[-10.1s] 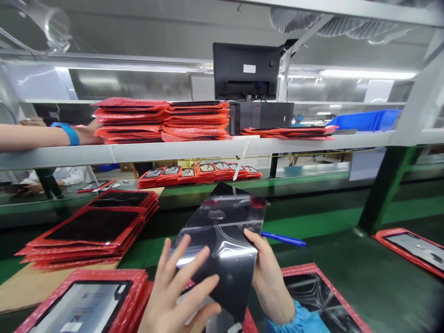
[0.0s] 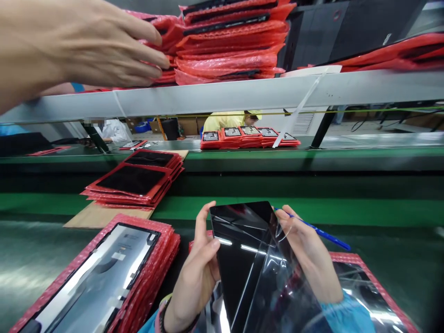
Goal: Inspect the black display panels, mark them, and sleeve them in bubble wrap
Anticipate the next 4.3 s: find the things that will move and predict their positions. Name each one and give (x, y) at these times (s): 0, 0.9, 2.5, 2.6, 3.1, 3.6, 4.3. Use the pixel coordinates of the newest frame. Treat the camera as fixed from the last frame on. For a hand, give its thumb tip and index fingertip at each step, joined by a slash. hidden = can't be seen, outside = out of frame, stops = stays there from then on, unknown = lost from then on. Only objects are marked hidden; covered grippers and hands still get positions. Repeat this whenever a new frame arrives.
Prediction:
black display panel: (257, 268) (254, 283) (257, 287) (258, 286) (269, 274) (286, 262) (284, 260)
blue pen: (321, 233) (323, 234) (301, 224) (294, 220) (307, 224) (362, 245) (364, 248)
right hand: (280, 216)/(287, 207) (285, 216)/(294, 216) (271, 216)/(281, 208) (268, 217)/(277, 206) (284, 203)/(281, 200) (315, 208)/(328, 211) (315, 210)/(328, 213)

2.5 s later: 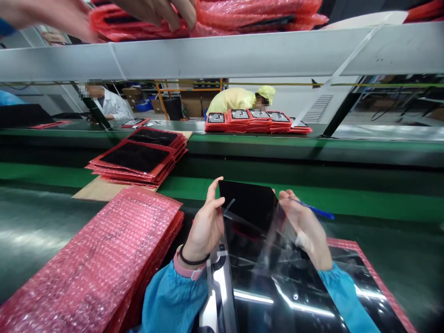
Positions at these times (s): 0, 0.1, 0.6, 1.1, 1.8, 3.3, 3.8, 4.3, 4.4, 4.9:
black display panel: (262, 264) (262, 263) (275, 253) (295, 245) (293, 242) (271, 226) (231, 208) (190, 188) (192, 184) (207, 177)
blue pen: (312, 209) (304, 206) (315, 210) (377, 234) (380, 237) (363, 191) (330, 135) (312, 138) (315, 143) (256, 290)
left hand: (226, 196)/(222, 176) (225, 195)/(221, 176) (257, 242)/(230, 187) (266, 267)/(278, 232) (267, 305)/(263, 232) (216, 236)/(227, 207) unknown
right hand: (280, 200)/(292, 193) (276, 201)/(287, 191) (294, 188)/(290, 185) (329, 194)/(344, 198) (330, 196)/(343, 200) (335, 165)/(346, 165) (314, 113)/(309, 113) (291, 116)/(284, 117) (280, 126)/(282, 128) (173, 277)/(204, 264)

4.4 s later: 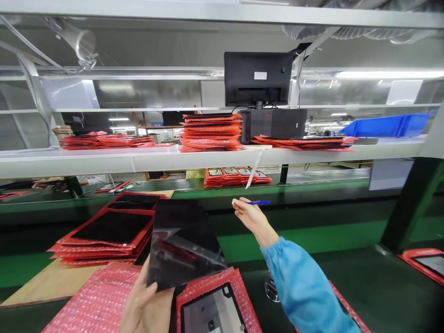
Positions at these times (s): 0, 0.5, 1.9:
black display panel: (184, 243) (194, 236) (209, 238)
blue pen: (256, 203) (221, 292) (256, 283)
left hand: (155, 271)/(158, 241) (188, 302)/(170, 267) (204, 286)/(191, 252)
right hand: (236, 194)/(237, 194) (178, 306)/(196, 285) (222, 270)/(236, 263)

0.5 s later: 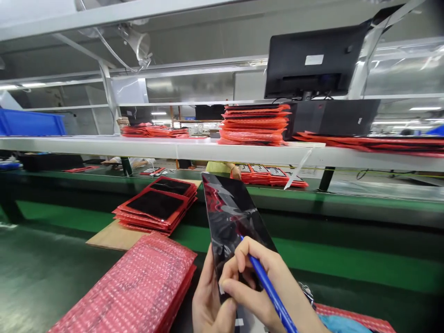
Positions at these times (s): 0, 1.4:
black display panel: (234, 227) (247, 232)
blue pen: (269, 289) (308, 292)
left hand: (230, 287)/(211, 250) (242, 277)/(228, 240)
right hand: (224, 288)/(242, 274) (266, 267)/(282, 264)

